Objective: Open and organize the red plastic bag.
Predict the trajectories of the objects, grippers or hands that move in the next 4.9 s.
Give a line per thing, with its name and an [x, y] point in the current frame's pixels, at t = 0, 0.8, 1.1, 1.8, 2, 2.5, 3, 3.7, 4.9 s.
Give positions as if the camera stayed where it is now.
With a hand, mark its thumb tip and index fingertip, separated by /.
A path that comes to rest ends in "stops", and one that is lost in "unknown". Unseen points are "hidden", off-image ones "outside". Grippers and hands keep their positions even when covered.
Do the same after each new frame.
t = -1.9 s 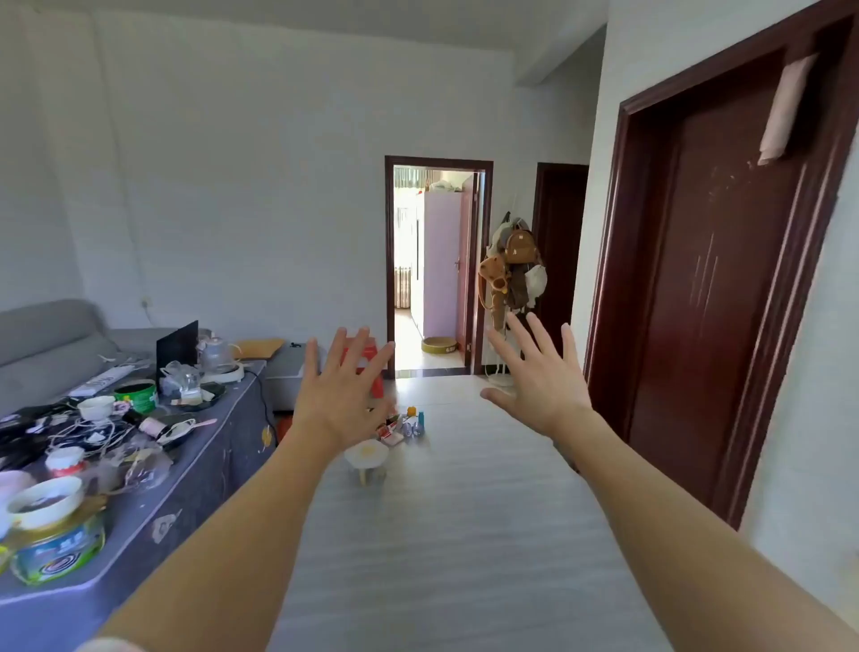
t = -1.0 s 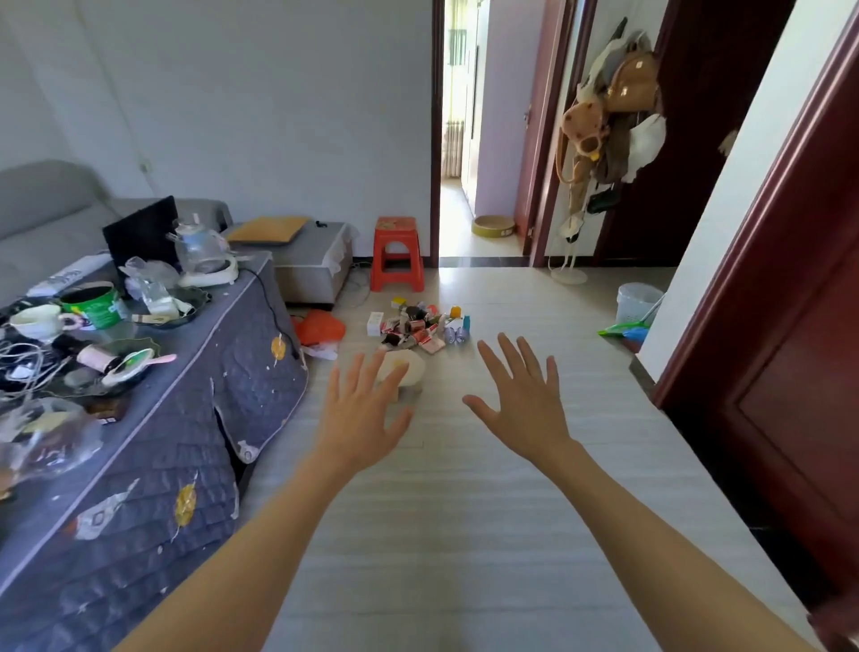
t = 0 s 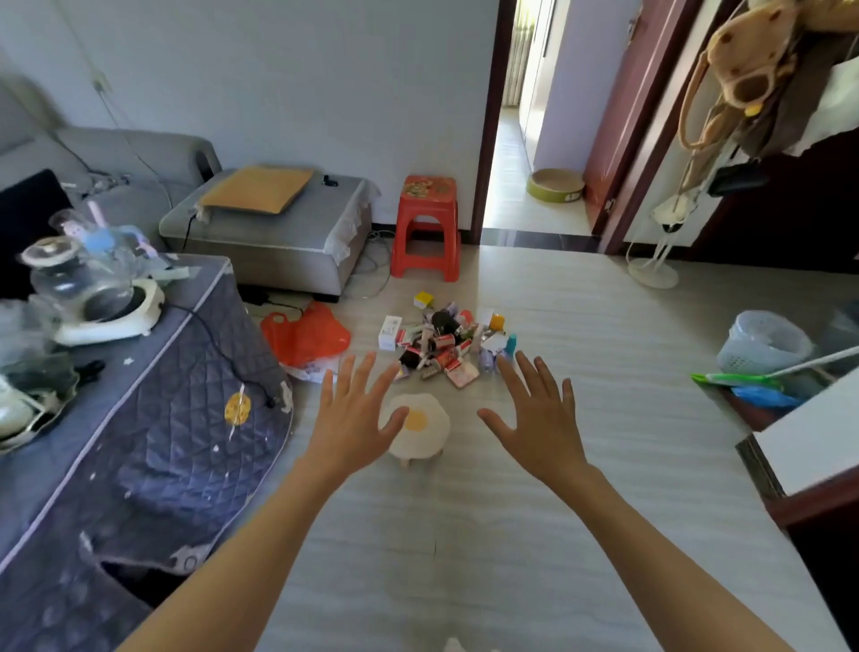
left hand: [405, 408]/[394, 361] [357, 217]/[345, 212] [339, 198]/[335, 196] [351, 192]/[352, 185] [361, 190]/[361, 194] [379, 203]/[381, 200] [411, 198]/[413, 204] [401, 294]/[399, 291] [356, 304]/[354, 293]
right hand: [480, 403]/[504, 347] [400, 223]/[410, 204] [382, 207]/[394, 192] [385, 196]/[399, 188] [393, 201]/[405, 193] [405, 199]/[419, 192] [432, 206]/[443, 199] [415, 301]/[416, 292] [373, 296]/[368, 284]

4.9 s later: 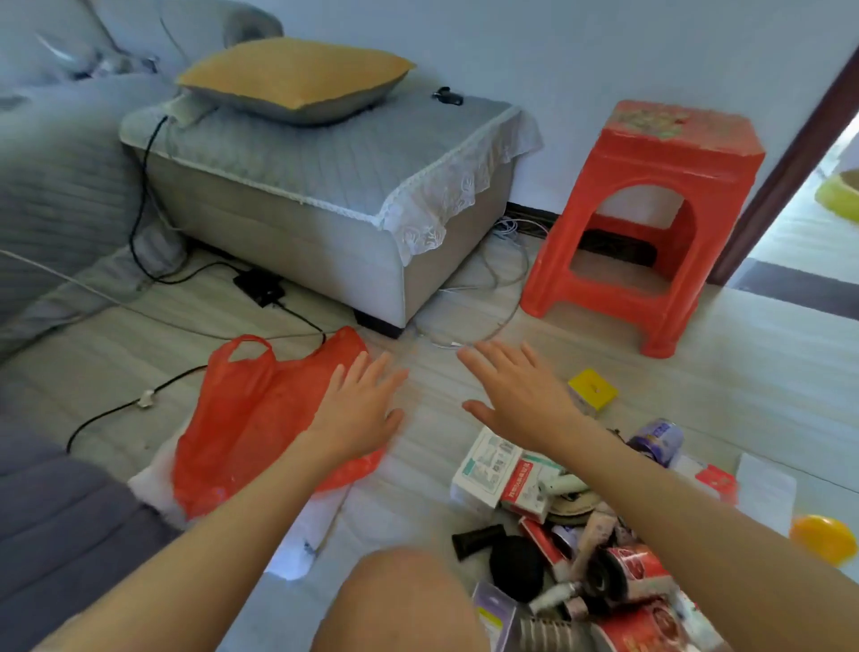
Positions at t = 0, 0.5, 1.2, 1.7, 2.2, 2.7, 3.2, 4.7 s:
red plastic bag: [268, 419] [268, 433] [353, 446] [356, 469] [375, 407] [412, 377] [437, 341] [594, 451]
left hand: [400, 405]/[406, 360] [345, 421]/[327, 376] [384, 453]/[401, 423] [396, 415]/[399, 384] [417, 366]/[428, 383] [436, 309]/[462, 276] [472, 215]/[456, 227] [572, 296]/[575, 314]
right hand: [462, 401]/[458, 347] [427, 411]/[424, 376] [433, 426]/[444, 397] [431, 429]/[433, 408] [439, 343]/[435, 345] [486, 308]/[479, 306] [533, 247]/[534, 250] [655, 317]/[692, 317]

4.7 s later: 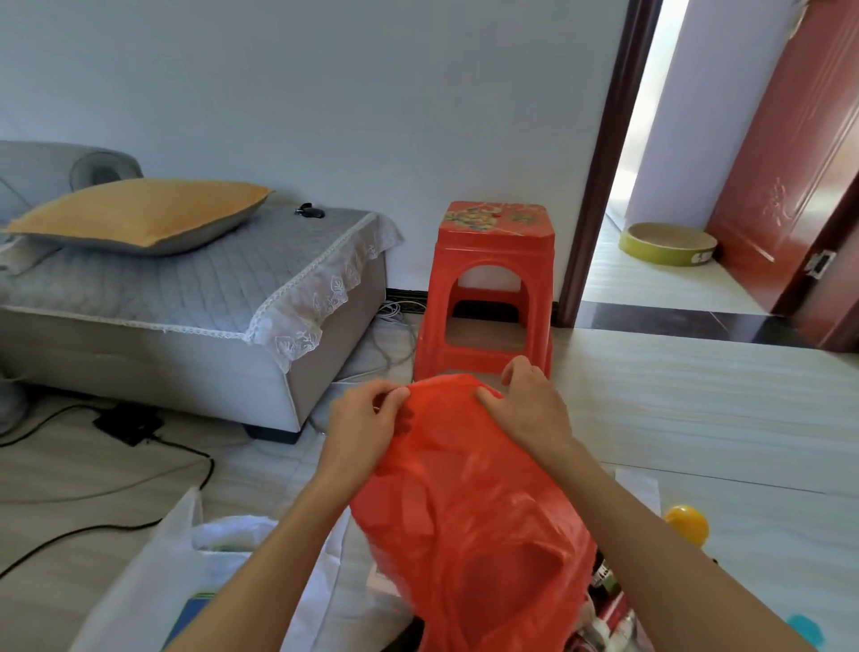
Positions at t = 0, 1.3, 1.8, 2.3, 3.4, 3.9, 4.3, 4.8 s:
red plastic bag: [470, 511] [422, 498] [416, 517] [442, 514] [430, 518] [377, 525] [422, 529] [407, 466]
left hand: [402, 385]/[410, 399] [378, 373]/[389, 379] [362, 421]/[370, 419] [345, 400]/[355, 405] [408, 387]/[429, 384] [364, 382]/[374, 390] [351, 379]/[354, 417] [322, 371]/[344, 392]
right hand: [474, 385]/[503, 378] [427, 435]/[438, 421] [497, 399]/[498, 396] [498, 426]/[505, 428] [450, 400]/[448, 378] [495, 363]/[484, 381] [496, 399]/[493, 398] [480, 391]/[479, 348]

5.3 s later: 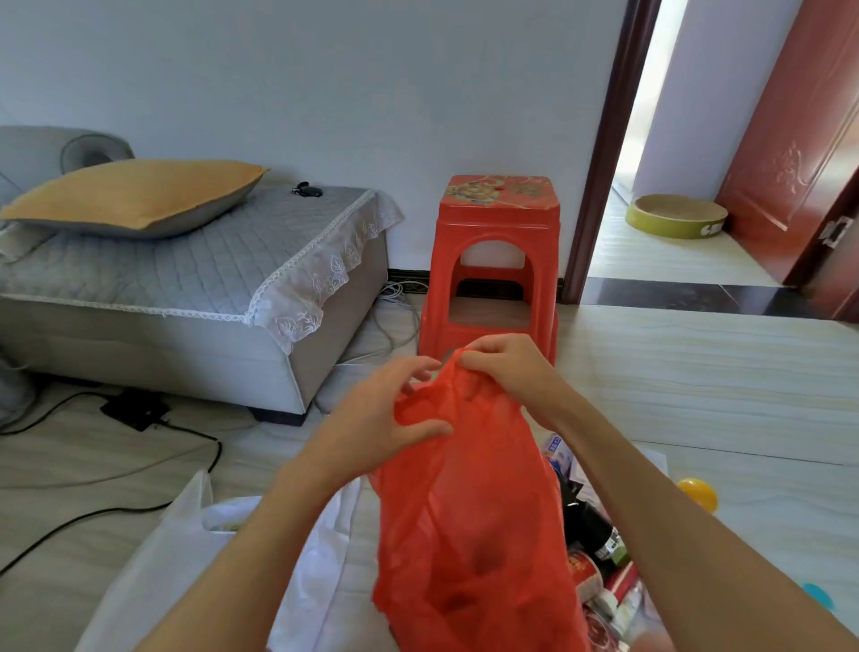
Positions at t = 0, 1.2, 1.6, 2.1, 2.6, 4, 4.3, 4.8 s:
red plastic bag: [470, 511] [459, 435] [462, 468] [421, 452] [401, 455] [414, 519] [425, 486] [436, 486]
left hand: [460, 434]/[448, 363] [344, 356]/[363, 367] [333, 357]/[318, 347] [346, 363]/[362, 361] [349, 347]/[362, 363] [390, 375]/[380, 401] [354, 365]/[351, 387] [316, 386]/[347, 391]
right hand: [459, 358]/[451, 361] [458, 360]/[459, 366] [467, 343]/[470, 362] [477, 350]/[485, 321] [443, 411]/[448, 348] [434, 372]/[454, 345] [438, 412]/[443, 347] [526, 390]/[502, 375]

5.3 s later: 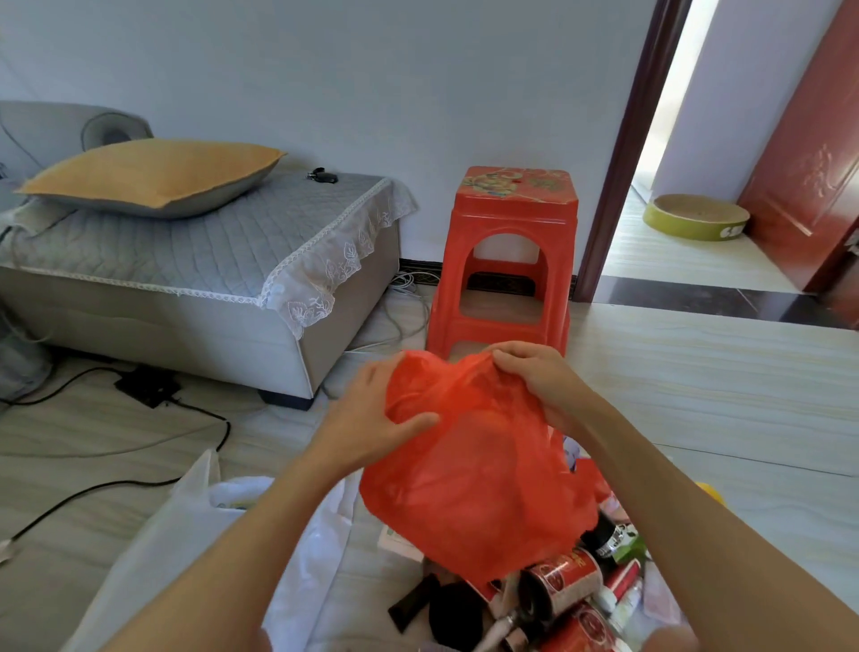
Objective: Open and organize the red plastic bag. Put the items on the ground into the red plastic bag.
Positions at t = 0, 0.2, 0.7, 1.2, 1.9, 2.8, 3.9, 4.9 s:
red plastic bag: [476, 470] [476, 479] [423, 476] [415, 484] [429, 485] [413, 419] [413, 410] [413, 410]
white box with barcode and teal label: [399, 544] [399, 544] [399, 544] [399, 544] [399, 544] [399, 544] [401, 491] [413, 396]
red and white medicine box: [457, 539] [457, 539] [457, 539] [457, 539] [457, 539] [457, 539] [454, 514] [430, 432]
left hand: [440, 419]/[407, 355] [426, 406]/[421, 390] [350, 395]/[350, 413] [348, 385]/[345, 410] [317, 414]/[322, 407] [347, 408]/[350, 399] [399, 518]/[379, 486] [394, 432]/[381, 423]
right hand: [490, 358]/[478, 358] [478, 348]/[467, 348] [498, 397]/[503, 361] [469, 397]/[472, 399] [490, 389]/[490, 401] [456, 382]/[451, 378] [445, 533]/[460, 484] [464, 428]/[487, 407]

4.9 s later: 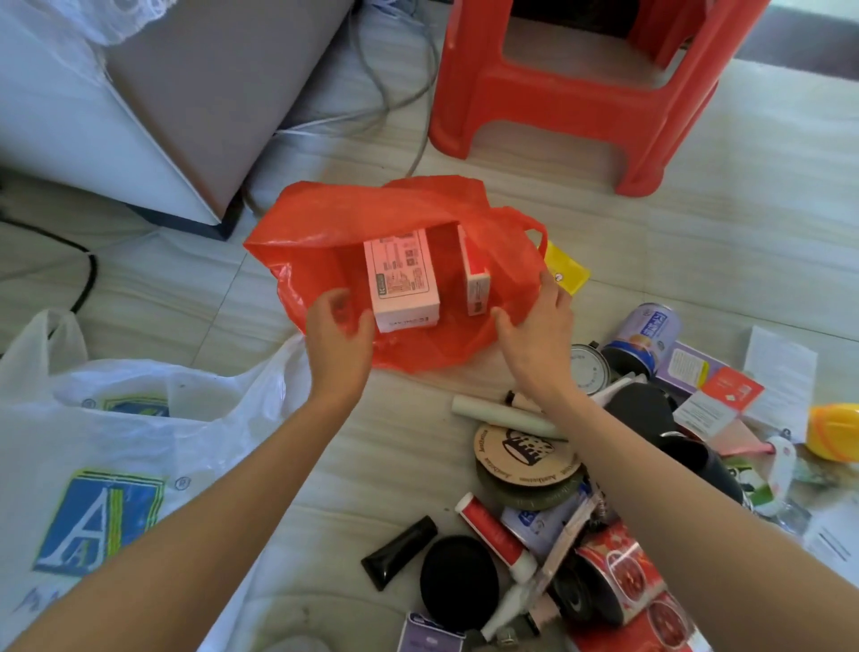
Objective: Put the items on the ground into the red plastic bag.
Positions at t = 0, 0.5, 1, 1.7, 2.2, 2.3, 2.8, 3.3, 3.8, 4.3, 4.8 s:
red plastic bag: [400, 269] [400, 271] [372, 287] [353, 261] [387, 376] [383, 380] [371, 343] [369, 328] stops
black cosmetic tube: [399, 551] [399, 551] [399, 551] [399, 551] [399, 551] [399, 551] [399, 551] [416, 533] [412, 532] [353, 314] [353, 314]
round dark coaster with printed cork face: [528, 458] [528, 458] [528, 458] [528, 458] [528, 458] [528, 458] [528, 458] [504, 463] [498, 451] [414, 299] [414, 299]
left hand: [367, 309]/[343, 287] [328, 295]/[306, 292] [278, 306]/[268, 311] [213, 251]/[196, 303] [315, 395]/[297, 411] [306, 399]/[289, 422] [294, 380]/[280, 370] [400, 565]/[405, 525] [406, 549]/[404, 527] [370, 377]/[345, 324] [475, 623]/[484, 529]
right hand: [497, 305]/[544, 265] [487, 292]/[521, 293] [502, 310]/[515, 323] [553, 196]/[541, 233] [510, 326]/[514, 329] [517, 329]/[519, 327] [493, 325]/[493, 330] [498, 513]/[507, 454] [517, 439]/[516, 429] [441, 338]/[438, 328] [515, 437]/[511, 405]

